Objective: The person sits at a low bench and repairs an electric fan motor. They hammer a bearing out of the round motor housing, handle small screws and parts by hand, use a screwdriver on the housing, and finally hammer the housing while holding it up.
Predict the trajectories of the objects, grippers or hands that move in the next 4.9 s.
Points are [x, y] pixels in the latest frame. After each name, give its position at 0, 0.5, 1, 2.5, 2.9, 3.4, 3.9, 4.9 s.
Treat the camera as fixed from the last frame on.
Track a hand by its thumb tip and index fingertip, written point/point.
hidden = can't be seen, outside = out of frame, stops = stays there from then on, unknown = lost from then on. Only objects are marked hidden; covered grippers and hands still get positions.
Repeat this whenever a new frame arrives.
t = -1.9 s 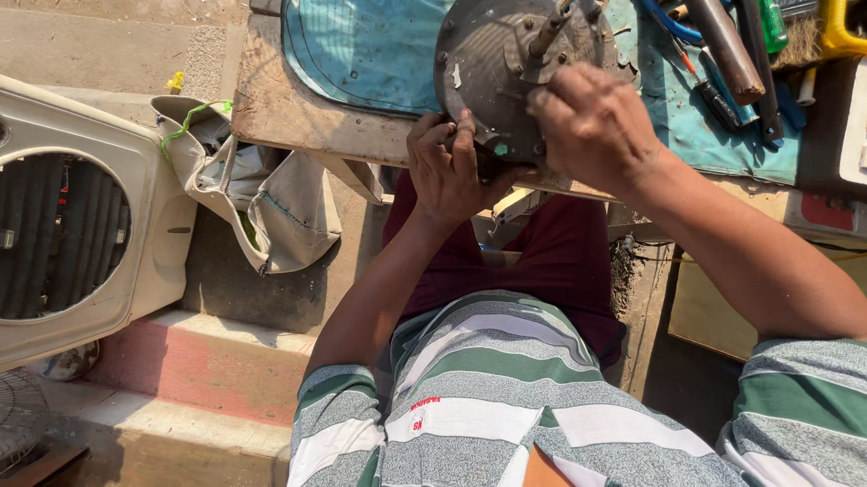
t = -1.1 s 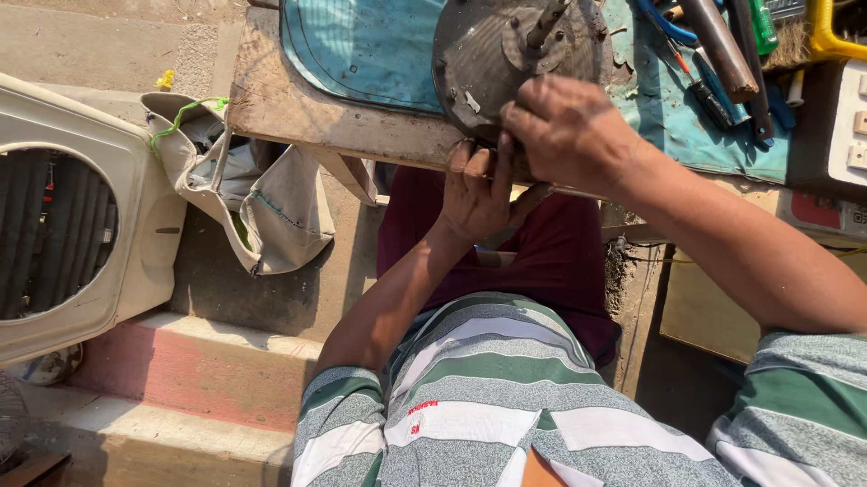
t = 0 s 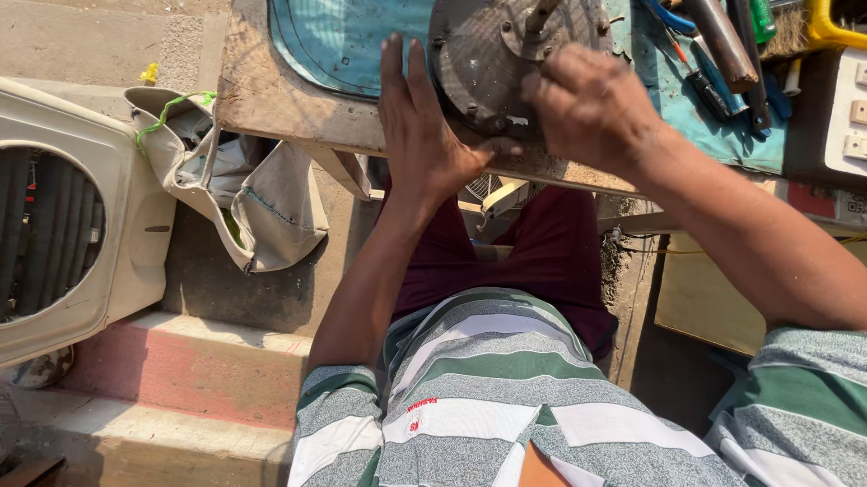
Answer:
left hand: [515, 150]/[418, 50] [530, 153]/[426, 66] [532, 150]/[441, 84] [521, 149]/[453, 104] [524, 152]/[456, 107] [548, 185]/[528, 146] [434, 62]/outside [492, 41]/outside
right hand: [544, 92]/[536, 82] [541, 89]/[537, 86] [539, 97]/[518, 86] [555, 106]/[534, 95] [563, 89]/[545, 86] [529, 103]/[517, 90] [526, 81]/[515, 60] [708, 64]/[711, 65]

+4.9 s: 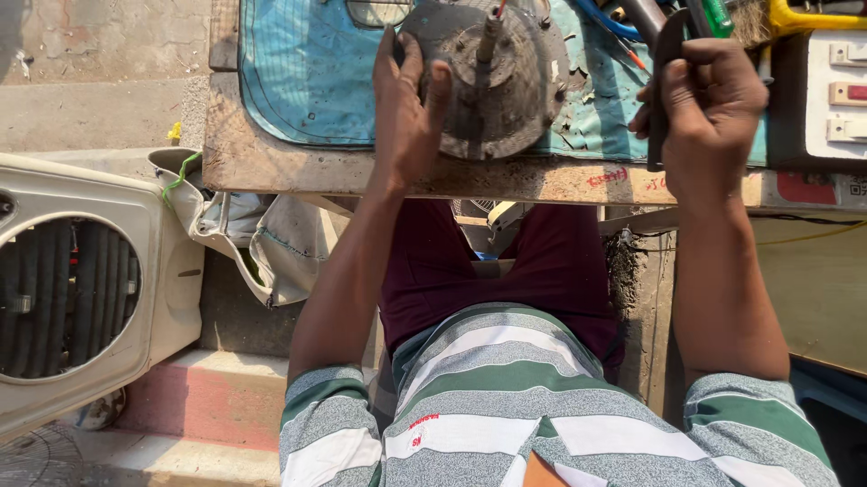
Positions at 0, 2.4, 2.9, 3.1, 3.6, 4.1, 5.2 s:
round dark metal fan motor housing: [480, 78] [467, 80] [471, 83] [454, 84] [475, 77] stops
flat dark metal scraper blade: [665, 87] [614, 83] stops
red-handled paintbrush: [748, 19] hidden [599, 42] [459, 94] hidden hidden [566, 71]
left hand: [447, 77]/[404, 32] [393, 91]/[363, 75] [455, 179]/[353, 47] [455, 162]/[341, 48] [461, 175]/[334, 48] [460, 172]/[359, 38] [457, 170]/[374, 44]

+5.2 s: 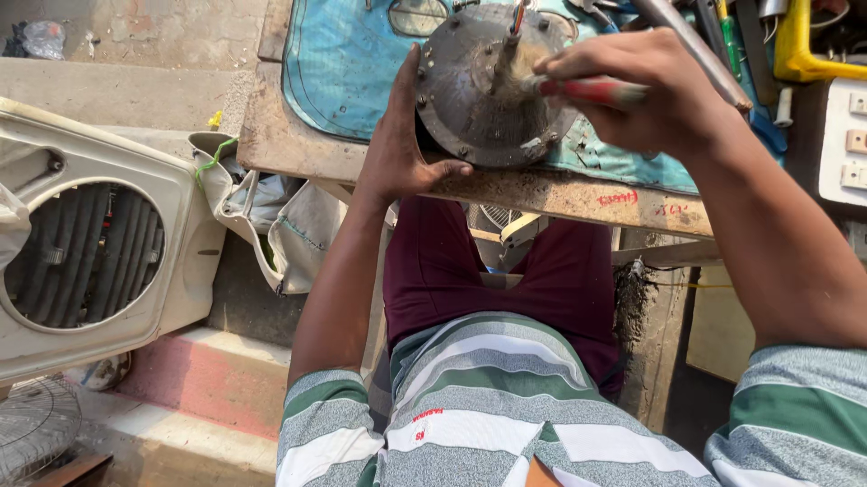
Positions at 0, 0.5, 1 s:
red-handled paintbrush: [585, 91] [579, 61] [573, 35]

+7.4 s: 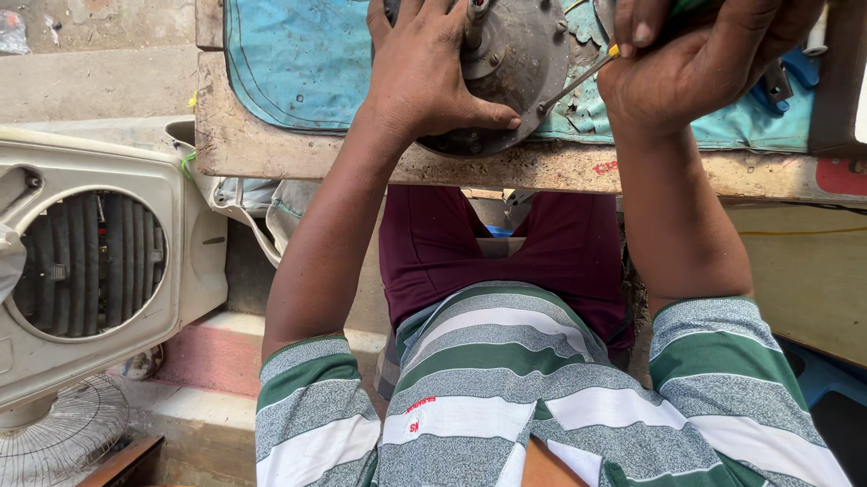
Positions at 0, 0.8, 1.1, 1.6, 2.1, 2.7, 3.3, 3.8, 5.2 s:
round dark metal fan motor housing: [481, 70] [482, 72] [483, 67] [487, 68] [492, 74] [495, 77] [492, 73] [489, 76] [460, 52]
green and yellow screwdriver: [620, 49] [621, 120] [635, 79] [609, 97] [627, 110] [664, 117] [637, 119] [655, 169] hidden
left hand: [507, 124]/outside [509, 140]/outside [510, 141]/outside [513, 141]/outside [515, 151]/[517, 8] [520, 148]/[519, 6] [519, 155]/[521, 10] [522, 162]/[524, 20] outside/[415, 11]
right hand: [752, 1]/outside [728, 114]/[673, 72] [765, 50]/[653, 103] [685, 103]/[624, 64] [784, 123]/[707, 144] [855, 137]/[785, 129] [751, 158]/[744, 163] [796, 227]/[745, 218] unknown

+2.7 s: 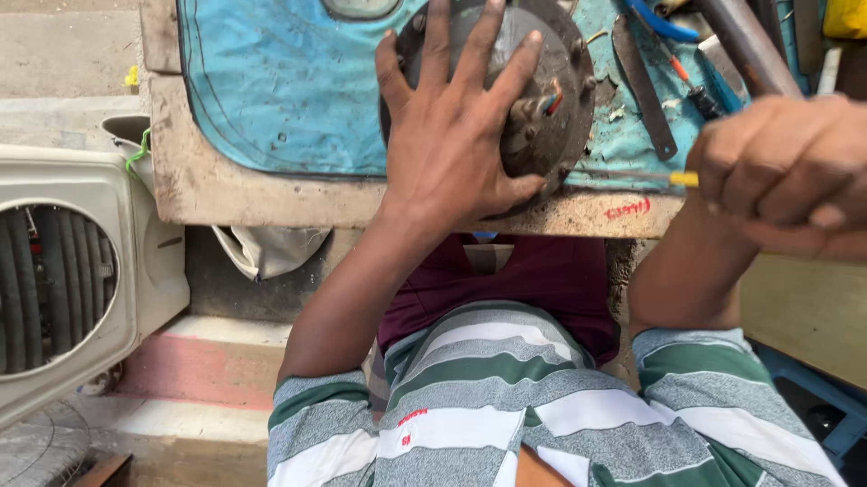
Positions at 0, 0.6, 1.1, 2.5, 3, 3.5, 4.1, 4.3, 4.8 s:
round dark metal fan motor housing: [499, 106] [497, 102] [493, 106] [457, 70] [464, 83] [469, 85] [475, 97] [465, 74] [457, 79]
green and yellow screwdriver: [691, 179] [670, 191] [677, 230] hidden [784, 186] [774, 193] [793, 185] [783, 174] [739, 115]
left hand: [526, 185]/[534, 38] [525, 194]/[536, 44] [531, 205]/[541, 58] [441, 4]/[408, 25] [454, 21]/[455, 21] [460, 28]/[478, 16] [431, 109]/[405, 5] [379, 160]/[388, 99] [500, 169]/[532, 138]
right hand: outside/[819, 209] [808, 268]/[783, 251] [836, 326]/[773, 296] unknown

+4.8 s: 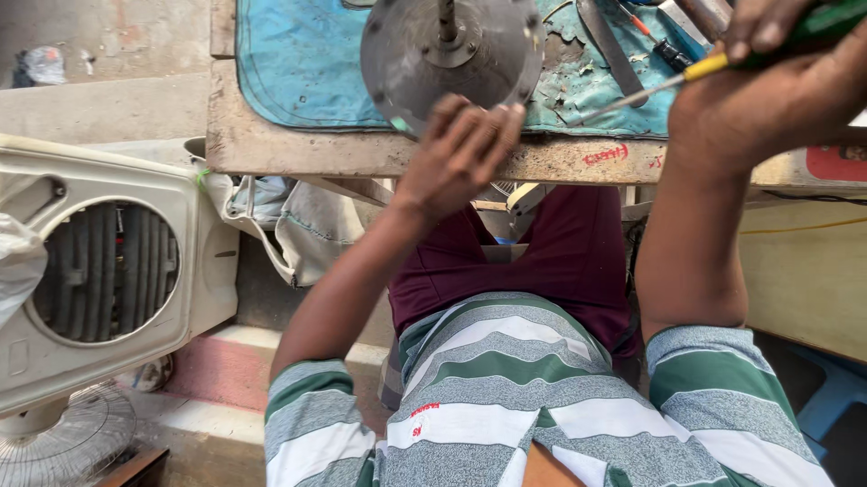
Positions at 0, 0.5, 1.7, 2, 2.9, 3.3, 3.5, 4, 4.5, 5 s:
round dark metal fan motor housing: [451, 60] [455, 61] [468, 67] [471, 71] stops
green and yellow screwdriver: [707, 66] outside [604, 25] [650, 86] [598, 35] [640, 102] [627, 78] [619, 95] [594, 41] [609, 98]
left hand: [493, 138]/[517, 103] [486, 142]/[509, 107] [506, 83]/outside [487, 102]/outside [502, 92]/outside [490, 100]/outside [496, 93]/outside [488, 99]/outside [491, 98]/outside [477, 109]/outside
right hand: outside/[802, 29] outside [764, 13]/[678, 37] [835, 83]/[746, 77] outside/[647, 26] [805, 99]/[740, 99] [805, 49]/[722, 74] [781, 83]/[716, 121] [722, 12]/[698, 81] [673, 125]/[700, 144]

